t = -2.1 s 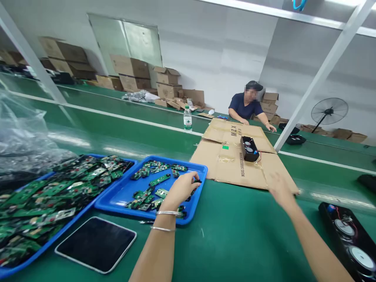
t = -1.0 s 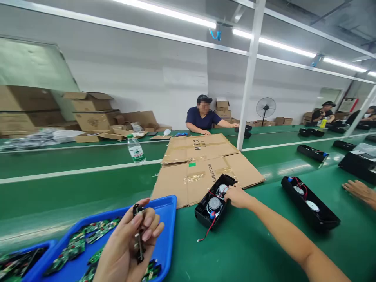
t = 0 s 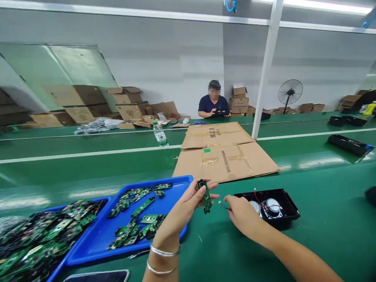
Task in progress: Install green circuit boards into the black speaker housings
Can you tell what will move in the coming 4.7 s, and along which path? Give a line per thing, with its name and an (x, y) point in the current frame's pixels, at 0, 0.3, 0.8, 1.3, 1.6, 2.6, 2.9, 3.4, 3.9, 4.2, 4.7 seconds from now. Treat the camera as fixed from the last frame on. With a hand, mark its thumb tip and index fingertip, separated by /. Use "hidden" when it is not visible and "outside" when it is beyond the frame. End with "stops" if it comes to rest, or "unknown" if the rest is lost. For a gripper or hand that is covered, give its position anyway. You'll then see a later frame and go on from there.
black speaker housing: (267, 209) (267, 209) (267, 209) (267, 209) (267, 209) (267, 209) (262, 210) (253, 213) (256, 215) stops
green circuit board: (205, 196) (215, 197) (228, 192) (230, 194) (229, 193) (236, 191) (224, 198) (218, 197) (240, 207) (239, 202) (239, 198)
left hand: (207, 185)/(210, 181) (222, 187)/(216, 185) (232, 199)/(231, 181) (235, 197)/(240, 189) (233, 196)/(238, 186) (238, 198)/(238, 188) (233, 201)/(224, 189) (224, 188)/(218, 188) (242, 199)/(237, 197) (241, 197)/(237, 194) (239, 199)/(239, 193)
right hand: (232, 212)/(224, 206) (235, 196)/(235, 194) (239, 194)/(237, 197) (240, 195)/(238, 199) (240, 196)/(238, 200) (241, 197)/(237, 198) (260, 220)/(258, 213) (243, 224)/(243, 223) (265, 214)/(258, 220) (249, 204)/(247, 208) (248, 204)/(250, 210)

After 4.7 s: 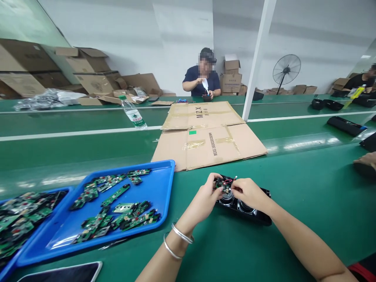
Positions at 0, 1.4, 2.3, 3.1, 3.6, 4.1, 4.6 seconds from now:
right hand: (234, 190)/(235, 196) (232, 188)/(231, 187) (232, 186)/(233, 190) (231, 189)/(229, 182) (229, 191)/(231, 191) (245, 200)/(230, 182) (245, 193)/(236, 191)

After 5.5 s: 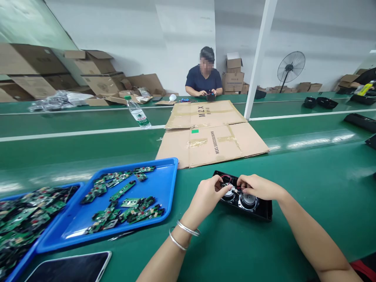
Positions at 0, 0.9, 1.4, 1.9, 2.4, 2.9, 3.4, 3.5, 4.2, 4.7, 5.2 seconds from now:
black speaker housing: (243, 197) (242, 195) (253, 190) (314, 177) (336, 181) (336, 181) hidden hidden hidden hidden hidden
green circuit board: (229, 189) (233, 198) (238, 194) (310, 163) hidden hidden hidden hidden hidden hidden hidden
black speaker housing: (210, 96) (210, 96) (210, 96) (210, 96) (232, 142) (254, 202) (251, 197) (250, 194) stops
green circuit board: hidden hidden hidden hidden hidden hidden hidden (145, 206) (183, 187) (217, 185) (221, 185)
left hand: (231, 186)/(225, 188) (228, 189)/(226, 199) (223, 181)/(224, 186) (235, 172)/(235, 162) (234, 153)/(229, 154) (226, 198)/(223, 200) (169, 196)/(176, 189) (150, 202)/(156, 193) (177, 179)/(174, 177) (210, 177)/(210, 173) (218, 184)/(216, 170)
right hand: (244, 190)/(237, 190) (250, 213)/(237, 179) (260, 205)/(244, 170) (311, 165)/(321, 157) (290, 159)/(290, 148) (238, 205)/(231, 185) (220, 209)/(220, 214) (225, 202)/(225, 205) (228, 188)/(226, 189) (225, 194)/(226, 196) (231, 195)/(226, 194)

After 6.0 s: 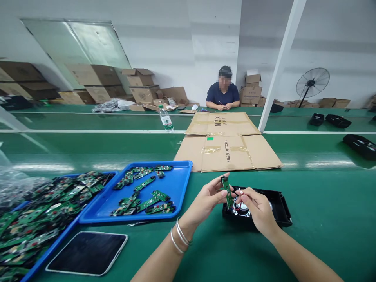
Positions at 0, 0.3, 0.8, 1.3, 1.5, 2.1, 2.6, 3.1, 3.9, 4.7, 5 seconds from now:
green circuit board: (227, 192) (229, 195) (231, 198) (231, 198) (231, 198) (235, 199) (234, 200) (233, 198) (234, 200) (248, 210) (241, 192)
left hand: (228, 191)/(229, 175) (236, 196)/(232, 188) (236, 196)/(231, 200) (235, 199)/(237, 199) (235, 199)/(237, 199) (236, 202)/(241, 193) (236, 203)/(242, 194) (234, 199)/(239, 194) (238, 201)/(241, 200) (253, 210)/(250, 204) (244, 194)/(243, 188)
right hand: (242, 196)/(235, 197) (238, 196)/(236, 194) (238, 199)/(238, 208) (238, 197)/(240, 206) (238, 197)/(239, 206) (240, 197)/(241, 206) (241, 197)/(241, 206) (238, 196)/(236, 207) (239, 196)/(241, 208) (269, 203)/(260, 204) (254, 193)/(250, 195)

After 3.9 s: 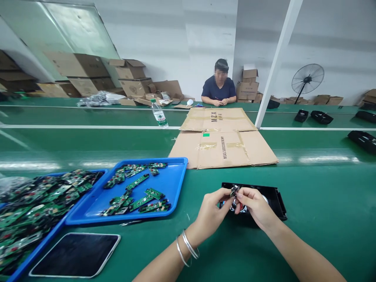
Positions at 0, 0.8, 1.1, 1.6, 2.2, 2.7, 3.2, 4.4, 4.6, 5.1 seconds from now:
green circuit board: (231, 197) (244, 207) (237, 188) (237, 189) (236, 189) (236, 189) (231, 185) (234, 187) (234, 187) (237, 189)
left hand: (235, 198)/(237, 197) (250, 207)/(246, 200) (240, 190)/(239, 184) (238, 192)/(240, 184) (237, 192)/(240, 185) (239, 192)/(243, 188) (236, 187)/(235, 182) (236, 190)/(237, 182) (237, 191)/(238, 183) (236, 191)/(242, 188)
right hand: (236, 193)/(238, 205) (265, 199)/(256, 200) (251, 190)/(246, 191) (243, 191)/(245, 198) (243, 192)/(244, 199) (240, 195)/(240, 191) (239, 192)/(243, 192) (241, 191)/(244, 198) stops

